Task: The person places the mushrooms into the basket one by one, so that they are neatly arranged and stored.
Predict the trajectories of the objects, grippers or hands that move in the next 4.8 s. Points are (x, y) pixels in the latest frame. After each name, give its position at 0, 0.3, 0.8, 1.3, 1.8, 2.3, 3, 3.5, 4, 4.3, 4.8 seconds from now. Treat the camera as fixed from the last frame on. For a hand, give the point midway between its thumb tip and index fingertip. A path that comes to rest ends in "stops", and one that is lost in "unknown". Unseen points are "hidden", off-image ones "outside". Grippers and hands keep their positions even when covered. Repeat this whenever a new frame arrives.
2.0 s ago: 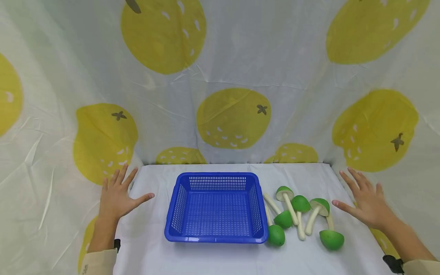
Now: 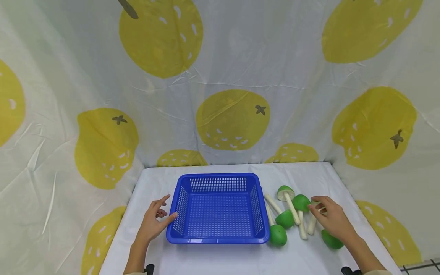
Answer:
green-capped toy mushroom: (289, 202) (289, 202) (289, 202) (289, 202) (289, 202) (289, 201) (289, 202) (291, 198) (292, 193) (292, 191) (284, 188)
right hand: (316, 204) (311, 207) (305, 208) (299, 211) (299, 212) (299, 212) (299, 212) (300, 208) (300, 204) (298, 201) (289, 198)

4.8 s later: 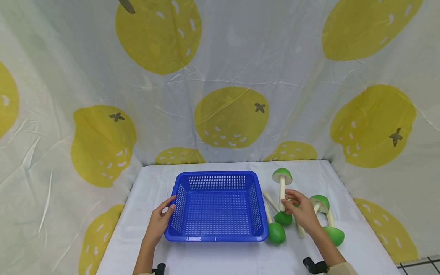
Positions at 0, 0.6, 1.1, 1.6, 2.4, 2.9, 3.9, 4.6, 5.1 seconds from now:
green-capped toy mushroom: (283, 186) (268, 183) (256, 185) (243, 184) (221, 187) (214, 188) (205, 193) (197, 202) (198, 205)
right hand: (288, 196) (273, 194) (261, 196) (248, 195) (227, 197) (219, 198) (210, 203) (203, 212) (203, 215)

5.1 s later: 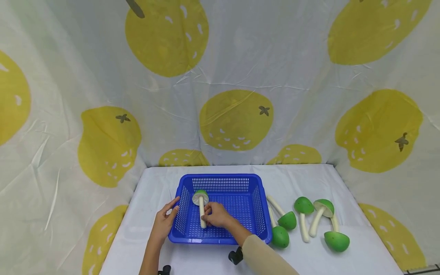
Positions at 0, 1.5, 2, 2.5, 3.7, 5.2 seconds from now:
right hand: (207, 217) (217, 213) (230, 205) (238, 200) (280, 191) (309, 212)

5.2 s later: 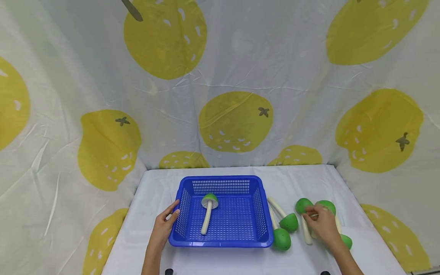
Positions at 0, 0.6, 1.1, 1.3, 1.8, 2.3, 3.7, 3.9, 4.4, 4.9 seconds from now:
green-capped toy mushroom: (304, 217) (304, 217) (304, 218) (304, 217) (303, 216) (301, 208) (288, 190) (283, 188) (271, 188) (261, 188)
right hand: (310, 214) (312, 219) (311, 223) (310, 225) (309, 228) (308, 219) (295, 200) (290, 199) (278, 198) (267, 199)

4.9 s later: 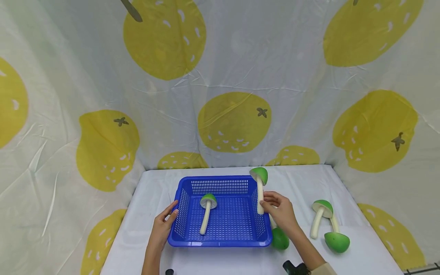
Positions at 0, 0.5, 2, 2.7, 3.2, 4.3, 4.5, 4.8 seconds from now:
green-capped toy mushroom: (260, 187) (250, 191) (231, 199) (226, 202) (224, 205) (225, 210) (227, 210) (229, 211)
right hand: (266, 199) (256, 203) (237, 209) (232, 212) (231, 215) (231, 221) stops

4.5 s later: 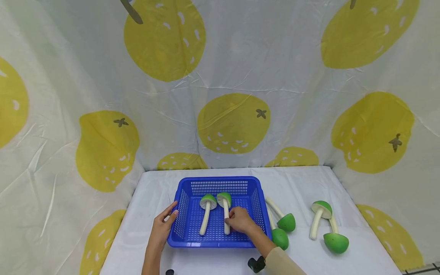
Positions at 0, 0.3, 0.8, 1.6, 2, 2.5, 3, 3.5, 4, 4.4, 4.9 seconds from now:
right hand: (231, 221) (233, 221) (239, 214) (253, 199) (266, 196) (284, 197) (296, 202) (307, 206) (313, 211) (315, 214) (322, 219)

